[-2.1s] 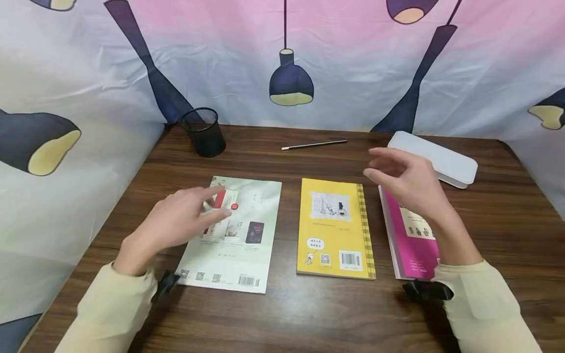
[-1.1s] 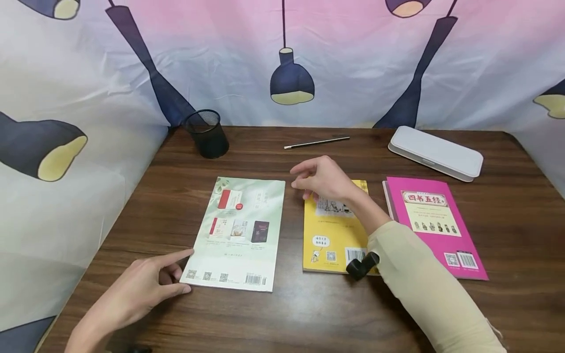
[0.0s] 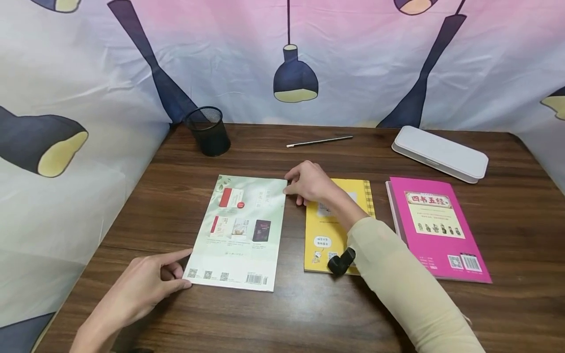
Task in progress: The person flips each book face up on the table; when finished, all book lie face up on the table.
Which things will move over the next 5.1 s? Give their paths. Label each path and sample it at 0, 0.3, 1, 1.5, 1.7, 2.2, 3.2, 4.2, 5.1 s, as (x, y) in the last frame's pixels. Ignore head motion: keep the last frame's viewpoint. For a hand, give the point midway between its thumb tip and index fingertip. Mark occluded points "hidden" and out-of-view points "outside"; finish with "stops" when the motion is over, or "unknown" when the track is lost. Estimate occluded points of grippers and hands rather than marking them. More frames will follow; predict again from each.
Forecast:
white and pale green magazine: (239, 229) (240, 230) (240, 229) (246, 228) (246, 229) (246, 230) (237, 221) (234, 212) (224, 197)
left hand: (184, 268) (184, 268) (183, 269) (189, 266) (189, 265) (189, 265) (193, 267) (185, 263) (172, 249)
right hand: (276, 184) (276, 185) (277, 182) (278, 177) (277, 178) (277, 180) (278, 176) (269, 162) (271, 148)

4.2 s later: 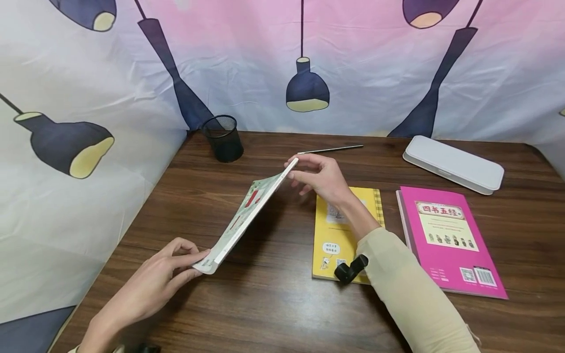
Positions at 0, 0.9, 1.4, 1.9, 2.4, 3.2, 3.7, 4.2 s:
white and pale green magazine: (245, 215) (236, 200) (230, 200) (234, 202) (235, 204) (248, 211) (257, 221) (258, 227)
left hand: (198, 263) (187, 248) (167, 237) (170, 237) (166, 237) (181, 241) (191, 249) (194, 256)
right hand: (281, 168) (282, 154) (279, 149) (281, 155) (281, 155) (289, 172) (292, 184) (290, 192)

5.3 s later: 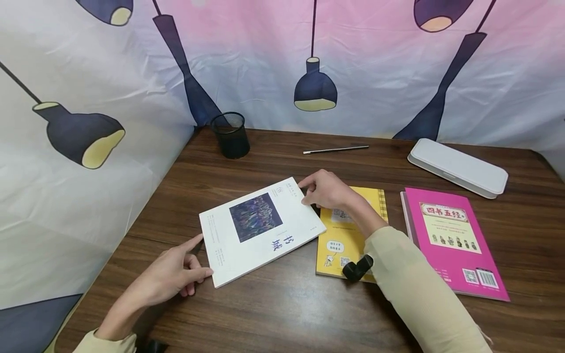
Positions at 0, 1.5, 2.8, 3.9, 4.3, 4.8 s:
white and pale green magazine: (263, 228) (264, 229) (252, 231) (250, 228) stops
left hand: (199, 253) (194, 222) (186, 241) (191, 242) (195, 248) (195, 252)
right hand: (293, 194) (312, 228) (303, 212) (299, 201) (297, 197) (295, 196)

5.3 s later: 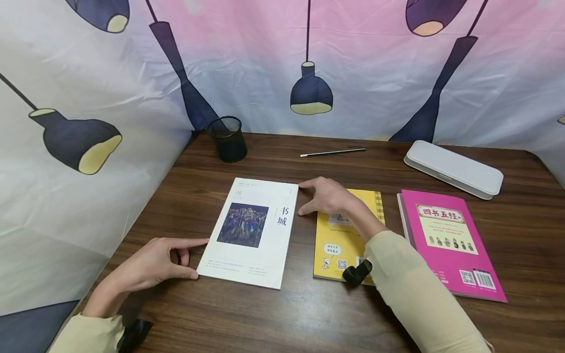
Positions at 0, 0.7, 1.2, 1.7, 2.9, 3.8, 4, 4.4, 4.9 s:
left hand: (197, 258) (197, 256) (198, 254) (240, 245) (317, 258) stops
right hand: (291, 198) (291, 198) (291, 196) (323, 175) (376, 196) stops

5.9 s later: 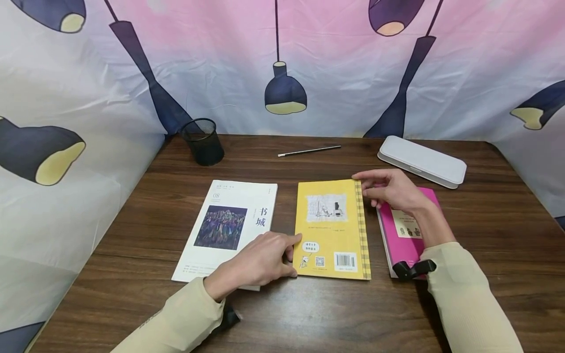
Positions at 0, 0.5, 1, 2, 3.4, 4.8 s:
yellow book: (331, 227) (331, 227) (330, 225) (329, 218) (329, 200) (330, 195)
left hand: (294, 256) (292, 255) (292, 256) (292, 250) (285, 237) (272, 203)
right hand: (352, 186) (353, 187) (354, 185) (356, 179) (364, 164) (366, 160)

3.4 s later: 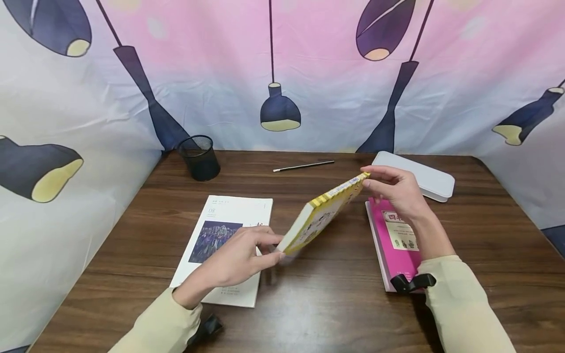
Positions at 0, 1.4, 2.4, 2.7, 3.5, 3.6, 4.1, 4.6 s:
yellow book: (323, 212) (323, 208) (328, 213) (330, 216) (329, 226) (329, 227) (328, 231) (328, 233)
left hand: (280, 250) (267, 216) (273, 224) (275, 227) (277, 239) (277, 241) (277, 246) (276, 250)
right hand: (356, 177) (358, 173) (362, 186) (362, 187) (356, 198) (355, 199) (351, 203) (351, 207)

